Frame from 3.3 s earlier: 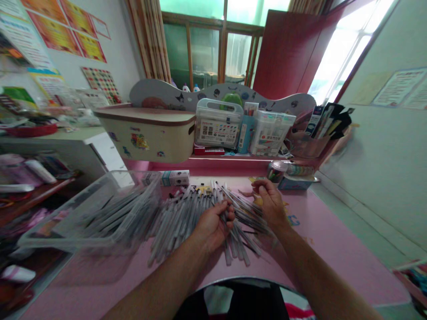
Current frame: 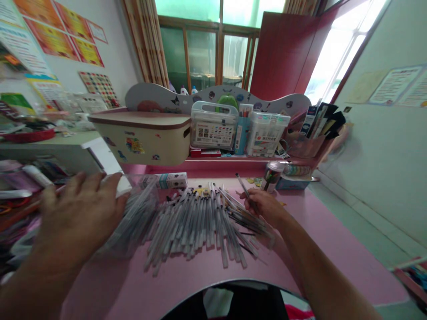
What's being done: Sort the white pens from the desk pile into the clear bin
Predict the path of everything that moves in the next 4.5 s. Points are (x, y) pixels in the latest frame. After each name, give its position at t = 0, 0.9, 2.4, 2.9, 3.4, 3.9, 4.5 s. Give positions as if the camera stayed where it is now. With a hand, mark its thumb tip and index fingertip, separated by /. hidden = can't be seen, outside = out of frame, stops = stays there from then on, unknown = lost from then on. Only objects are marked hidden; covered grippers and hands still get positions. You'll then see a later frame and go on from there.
translucent white pen: (246, 190) (226, 192) (219, 194) stops
left hand: (130, 193)/(137, 175) (232, 192)/(233, 196) (226, 191)/(228, 195) stops
right hand: (247, 197)/(242, 198) (231, 206)/(229, 209) (238, 196)/(242, 206) (237, 200)/(238, 199) (239, 194)/(240, 205) (238, 196)/(236, 203) (236, 203)/(238, 204)

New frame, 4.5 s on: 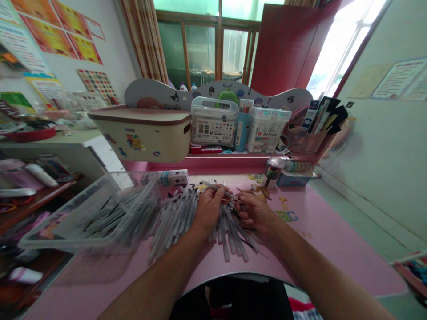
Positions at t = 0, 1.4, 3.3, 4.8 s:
translucent white pen: (221, 190) (228, 219) hidden hidden
translucent white pen: hidden hidden (236, 188) (222, 194)
left hand: (227, 186)/(230, 192) (229, 197)/(235, 195) (193, 196)/(194, 185) (228, 191)/(227, 195)
right hand: (238, 199)/(239, 200) (243, 196)/(238, 193) (246, 197)/(247, 199) (231, 204)/(229, 211)

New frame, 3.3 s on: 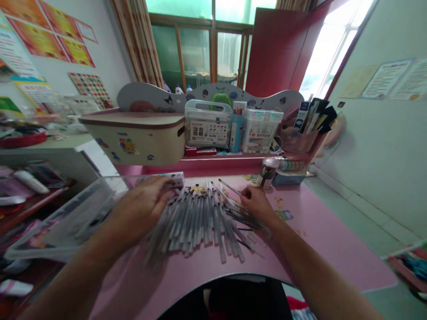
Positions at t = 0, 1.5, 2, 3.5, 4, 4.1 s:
translucent white pen: (232, 188) (217, 195) (214, 218) (215, 195) stops
left hand: (187, 198)/(189, 187) (223, 192)/(222, 196) (230, 202)/(227, 201) (219, 190)/(222, 193) stops
right hand: (242, 197)/(242, 199) (226, 205)/(225, 212) (233, 193)/(238, 207) (232, 196)/(237, 202) (234, 193)/(234, 199) (235, 192)/(235, 203)

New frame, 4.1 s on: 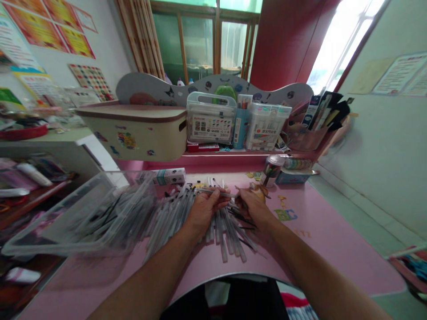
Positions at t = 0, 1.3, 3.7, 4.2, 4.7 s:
translucent white pen: (217, 192) (181, 181) hidden hidden hidden
translucent white pen: hidden hidden hidden (241, 192) (237, 181)
left hand: (222, 188)/(225, 192) (195, 176)/(195, 179) unknown
right hand: (238, 190)/(237, 201) (241, 188)/(244, 193) (246, 205)/(246, 208) (241, 190)/(242, 196) (245, 189)/(239, 192)

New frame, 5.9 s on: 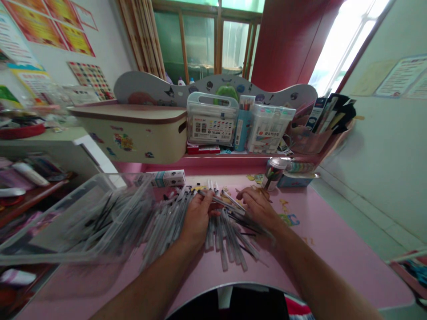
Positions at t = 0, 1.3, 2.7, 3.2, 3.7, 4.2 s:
translucent white pen: (221, 202) (220, 202) (219, 199) (211, 218) (218, 201) (218, 198)
left hand: (214, 191)/(214, 195) (228, 200)/(229, 204) (225, 197)/(224, 201) (226, 207)/(228, 203) (230, 210)/(233, 200) (222, 193)/(225, 196)
right hand: (244, 194)/(236, 202) (229, 212)/(227, 217) (227, 214)/(219, 212) (238, 202)/(237, 205) (235, 197)/(242, 211) (239, 197)/(238, 201)

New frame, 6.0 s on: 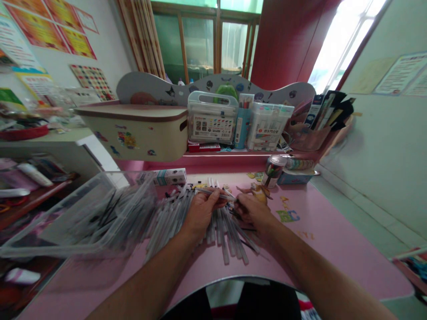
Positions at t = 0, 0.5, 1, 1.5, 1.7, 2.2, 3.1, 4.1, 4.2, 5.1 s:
translucent white pen: (216, 193) (215, 193) (178, 185) (208, 198) (217, 226) (216, 222) (219, 221) hidden hidden hidden
thin black pen refill: hidden (231, 202) (229, 193) (232, 195) hidden hidden hidden hidden hidden hidden
translucent white pen: hidden hidden hidden hidden hidden hidden hidden (236, 197) (237, 199) (223, 193)
left hand: (223, 189)/(224, 193) (218, 188)/(222, 194) (184, 178)/(188, 179) (208, 188)/(211, 196) (221, 197)/(222, 198) (223, 200)/(228, 197) (225, 201)/(229, 197) unknown
right hand: (236, 193)/(237, 206) (239, 208)/(237, 203) (238, 199)/(246, 202) (244, 208)/(240, 195) (242, 204)/(242, 193) (234, 207)/(226, 188) (240, 219)/(231, 184) (247, 204)/(246, 207) (248, 204)/(247, 206) (231, 205)/(233, 213)

